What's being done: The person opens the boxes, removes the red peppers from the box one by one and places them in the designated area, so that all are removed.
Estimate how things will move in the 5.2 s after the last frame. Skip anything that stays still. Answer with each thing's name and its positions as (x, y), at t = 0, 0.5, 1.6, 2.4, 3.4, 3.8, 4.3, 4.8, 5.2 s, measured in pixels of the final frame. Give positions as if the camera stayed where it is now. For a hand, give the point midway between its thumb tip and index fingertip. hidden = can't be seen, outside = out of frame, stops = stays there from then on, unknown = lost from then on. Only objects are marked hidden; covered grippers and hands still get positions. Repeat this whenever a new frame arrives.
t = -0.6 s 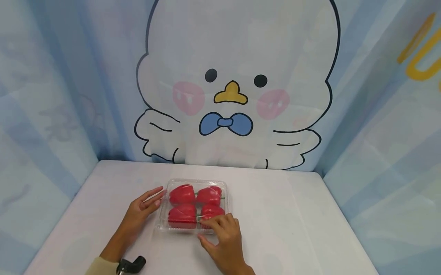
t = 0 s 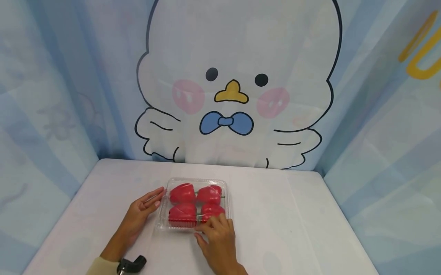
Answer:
clear plastic box lid: (196, 204) (195, 203) (195, 199) (196, 194) (196, 178) (197, 169) (199, 164) (200, 162) (200, 159)
right hand: (197, 229) (196, 228) (198, 222) (201, 212) (214, 181) (221, 176) stops

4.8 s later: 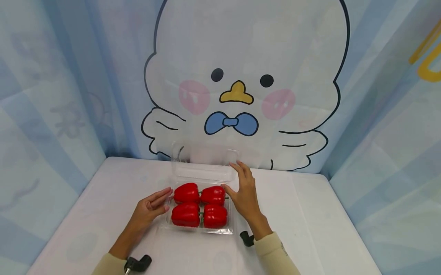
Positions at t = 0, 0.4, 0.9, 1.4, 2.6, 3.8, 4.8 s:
red bell pepper: (215, 215) (215, 215) (215, 215) (215, 215) (212, 214) (216, 207) (240, 187)
right hand: (227, 174) (226, 177) (222, 187) (217, 200) (207, 212) (211, 205) (234, 185)

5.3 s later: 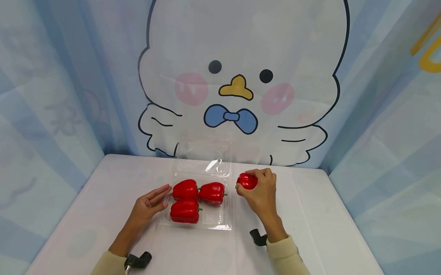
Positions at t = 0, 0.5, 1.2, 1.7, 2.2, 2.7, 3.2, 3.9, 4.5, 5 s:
right hand: (243, 179) (246, 180) (246, 182) (246, 180) (228, 183) (216, 188) (211, 189) (210, 191) (211, 190) (214, 187)

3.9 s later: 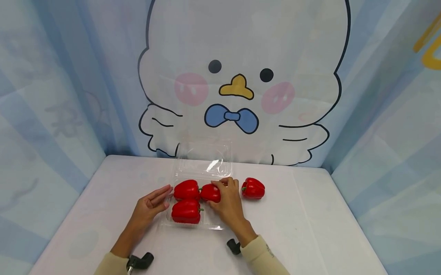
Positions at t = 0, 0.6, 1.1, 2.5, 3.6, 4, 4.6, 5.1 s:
red bell pepper: (212, 192) (213, 192) (215, 189) (241, 193) (253, 211) (253, 214) stops
right hand: (211, 191) (212, 190) (215, 187) (241, 191) (253, 209) (254, 211) stops

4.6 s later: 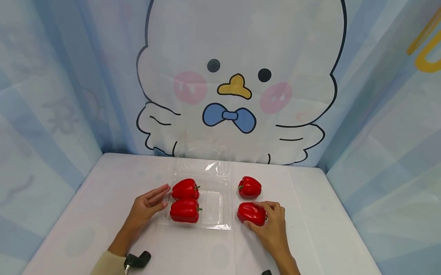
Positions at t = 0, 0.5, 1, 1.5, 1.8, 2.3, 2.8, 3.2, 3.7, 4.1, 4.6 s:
right hand: (251, 211) (252, 211) (244, 202) (226, 200) (217, 200) (201, 198) (188, 202) (182, 204) (182, 205) (183, 204) (185, 202)

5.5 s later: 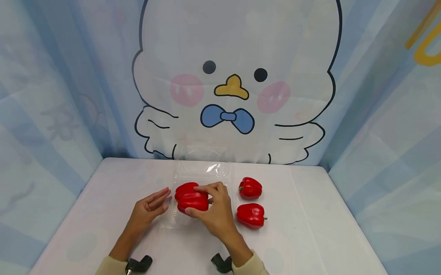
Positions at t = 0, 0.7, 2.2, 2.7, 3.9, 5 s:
red bell pepper: (193, 202) (207, 195) (248, 190) (259, 192) (279, 197) (287, 192)
right hand: (192, 197) (205, 191) (250, 186) (261, 187) (281, 191) (287, 187)

